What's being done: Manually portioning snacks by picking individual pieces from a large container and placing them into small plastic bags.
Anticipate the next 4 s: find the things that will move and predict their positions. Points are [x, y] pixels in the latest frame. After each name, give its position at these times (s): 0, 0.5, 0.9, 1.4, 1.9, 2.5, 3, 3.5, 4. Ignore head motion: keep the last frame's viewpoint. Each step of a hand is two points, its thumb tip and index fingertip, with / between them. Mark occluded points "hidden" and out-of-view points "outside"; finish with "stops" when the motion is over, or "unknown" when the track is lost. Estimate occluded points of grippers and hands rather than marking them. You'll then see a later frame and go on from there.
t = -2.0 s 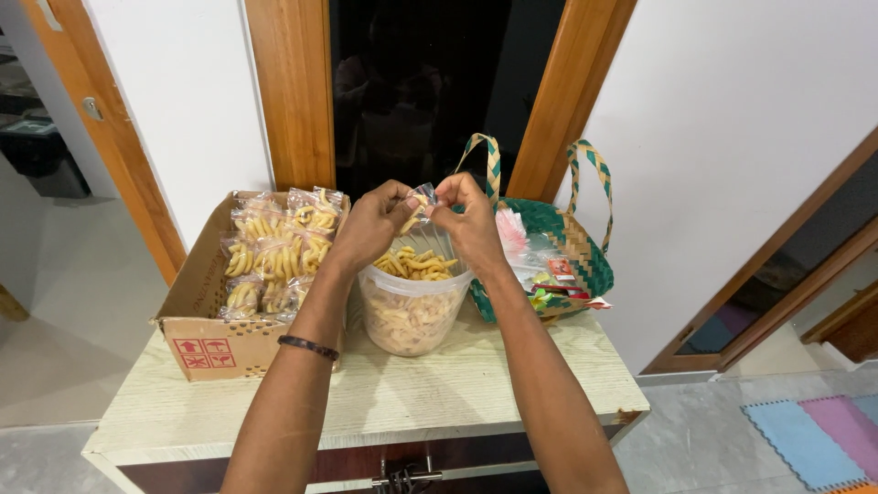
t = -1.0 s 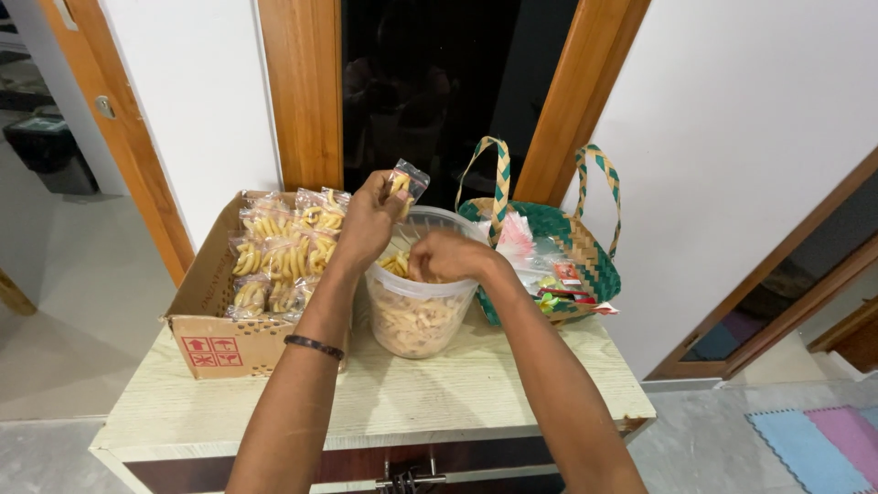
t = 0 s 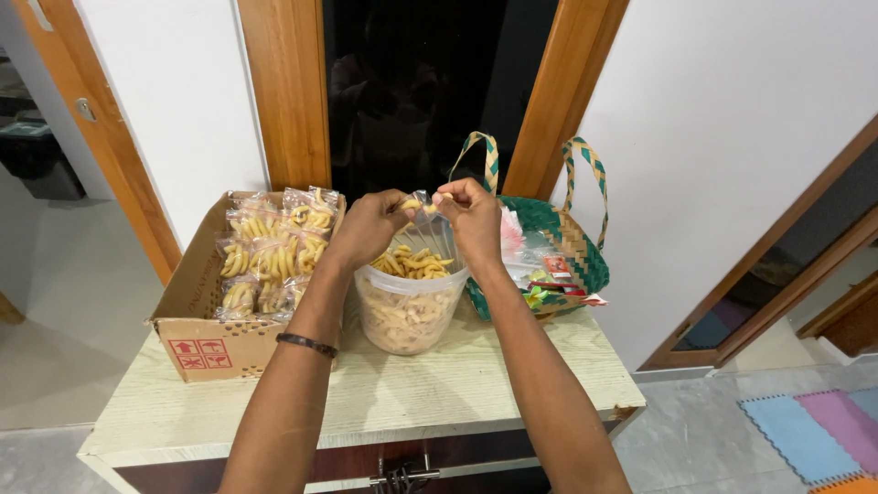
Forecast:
small clear plastic bag of snacks: [414, 209] [414, 208] [413, 211] [411, 217] [408, 234] [402, 229] stops
curved yellow snack piece: [428, 207] [426, 211] [425, 209] [422, 210] [426, 208] [423, 207] [426, 201] [415, 211] [409, 216]
left hand: [415, 216]/[418, 216] [418, 209]/[426, 211] [419, 206]/[428, 207] [419, 211]/[425, 205] [421, 225]/[424, 213] [408, 200]/[414, 202] stops
right hand: [433, 196]/[438, 189] [428, 198]/[432, 193] [433, 193]/[441, 192] [427, 201]/[427, 196] [433, 199]/[432, 190] [428, 207]/[420, 197] [438, 202]/[432, 194] [420, 211]/[418, 202] [415, 213]/[409, 208]

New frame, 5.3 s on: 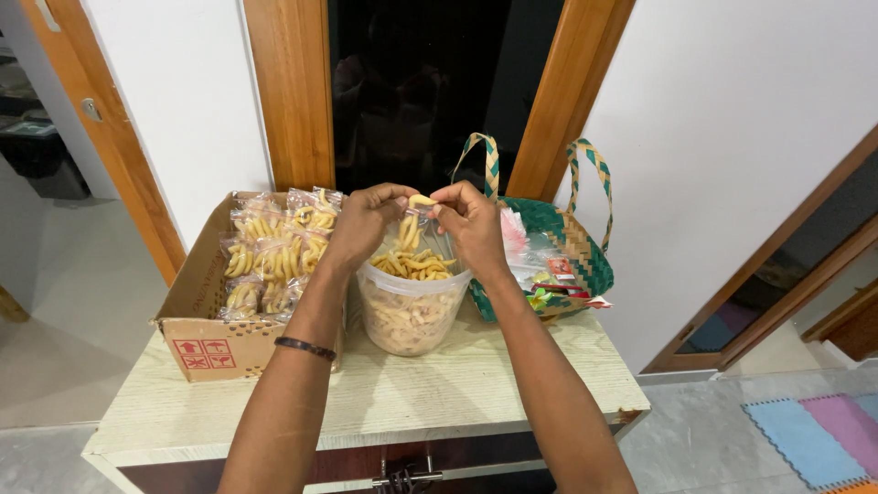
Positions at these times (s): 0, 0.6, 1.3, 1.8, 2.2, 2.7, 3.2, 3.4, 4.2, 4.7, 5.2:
curved yellow snack piece: [421, 200] [426, 200] [420, 220] hidden hidden hidden [417, 214] stops
left hand: [408, 202]/[423, 195] [400, 196]/[416, 189] [404, 203]/[420, 195] [409, 204]/[425, 196] [413, 206]/[431, 198] [433, 238]/[432, 189] [426, 231]/[429, 191] [428, 233]/[432, 193] [438, 234]/[431, 191] [439, 237]/[432, 194] [431, 229]/[429, 200]
right hand: [437, 208]/[432, 196] [439, 202]/[436, 193] [426, 224]/[415, 228] [422, 222]/[415, 227] [421, 229]/[413, 226] [432, 218]/[423, 215] [432, 210]/[426, 214] [427, 209]/[423, 215] [432, 204]/[427, 214] [431, 216]/[425, 217] [434, 220]/[425, 219]

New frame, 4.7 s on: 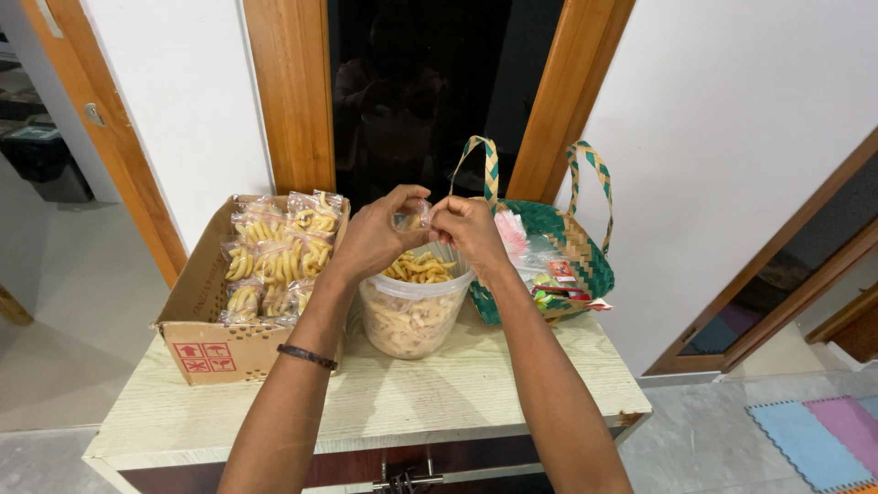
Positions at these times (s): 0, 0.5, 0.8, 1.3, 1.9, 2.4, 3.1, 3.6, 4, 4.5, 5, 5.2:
left hand: [438, 239]/[431, 195] [430, 230]/[427, 202] [425, 221]/[425, 210] [412, 226]/[420, 211] [400, 209]/[408, 205] [402, 213]/[408, 211] [403, 211]/[408, 205] [410, 214]/[415, 206] [410, 218]/[415, 211] [414, 228]/[426, 219] [394, 223]/[425, 192] [413, 230]/[431, 215]
right hand: [430, 217]/[424, 218] [433, 221]/[424, 220] [429, 225]/[421, 229] [428, 219]/[425, 220] [437, 212]/[425, 202] [421, 218]/[413, 207] [420, 228]/[404, 227] [414, 234]/[414, 226] [420, 229]/[417, 229] [418, 235]/[421, 221] [420, 232]/[415, 237] [422, 227]/[419, 234]

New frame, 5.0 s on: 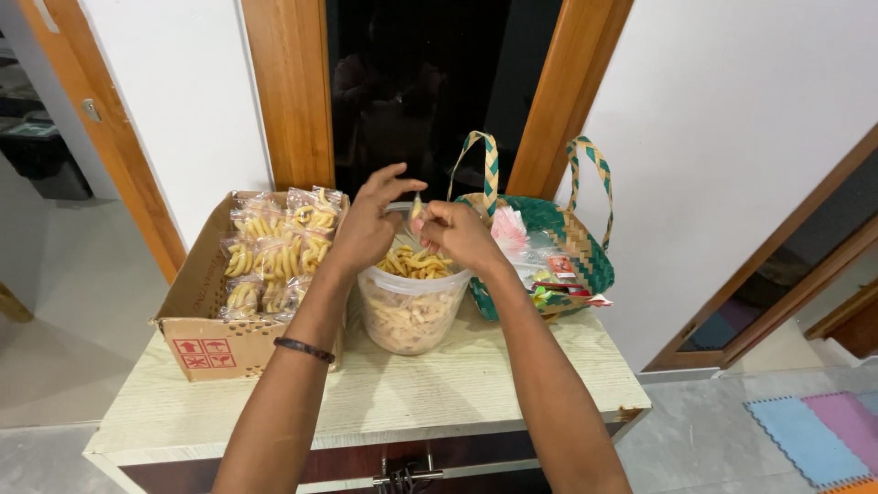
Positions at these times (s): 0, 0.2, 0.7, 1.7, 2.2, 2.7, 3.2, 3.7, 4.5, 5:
left hand: [395, 219]/[427, 189] [415, 227]/[432, 212] [421, 224]/[420, 215] [425, 224]/[425, 220] [430, 228]/[428, 219] [428, 238]/[428, 228] [421, 239]/[425, 229] [418, 235]/[422, 226] stops
right hand: [421, 229]/[416, 234] [423, 224]/[420, 231] [438, 204]/[431, 199] [426, 210]/[429, 203] [432, 207]/[431, 204] [432, 225]/[429, 197] [438, 223]/[432, 203] [429, 222]/[428, 201] [436, 213]/[427, 219] [423, 223]/[429, 211]

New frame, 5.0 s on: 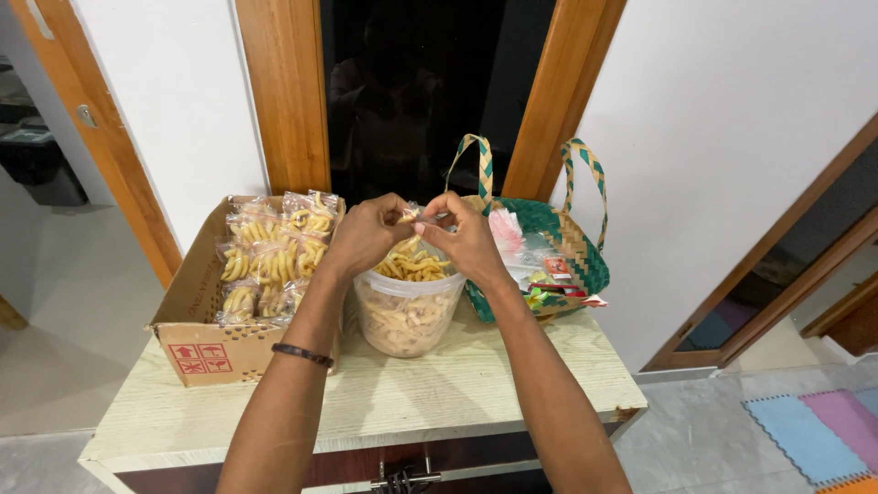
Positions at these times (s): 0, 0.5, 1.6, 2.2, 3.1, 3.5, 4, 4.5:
small clear plastic bag of snacks: [410, 235] [415, 248] [418, 251] [264, 236] [265, 237] [238, 262] [239, 268] [238, 277]
left hand: [417, 233]/[414, 223] [419, 227]/[421, 223] [416, 231]/[422, 224] [272, 208]/[272, 206] [283, 205]/[288, 206] [239, 243]/[246, 243] [234, 256]/[233, 252] [246, 254]/[251, 256]
right hand: [417, 226]/[423, 214] [422, 223]/[427, 213] [429, 233]/[429, 209] [429, 233]/[427, 223] [430, 238]/[423, 233] stops

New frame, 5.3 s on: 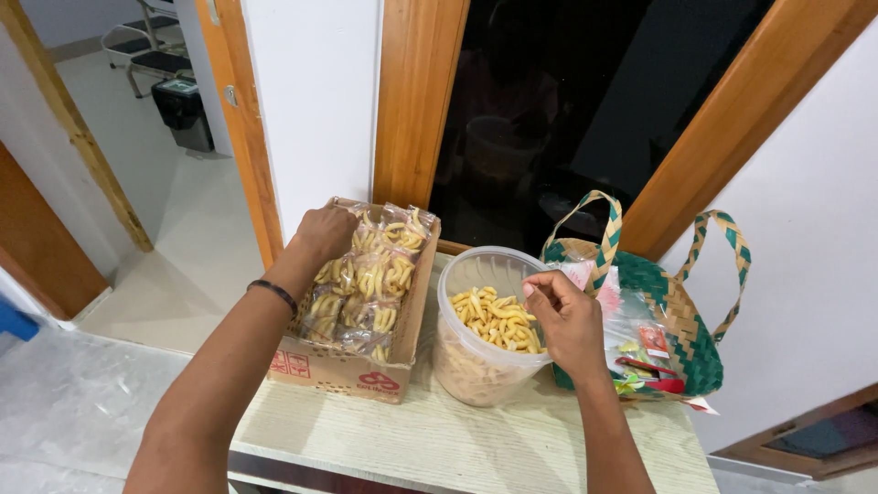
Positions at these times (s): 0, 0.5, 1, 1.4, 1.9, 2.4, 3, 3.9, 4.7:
left hand: [341, 237]/[348, 236] [352, 233]/[354, 227] [349, 228]/[349, 219] [349, 216]/[345, 212] [360, 218]/[365, 216] [366, 216]/[371, 214] [356, 213]/[361, 210] [359, 213]/[355, 211] [341, 232]/[343, 220]

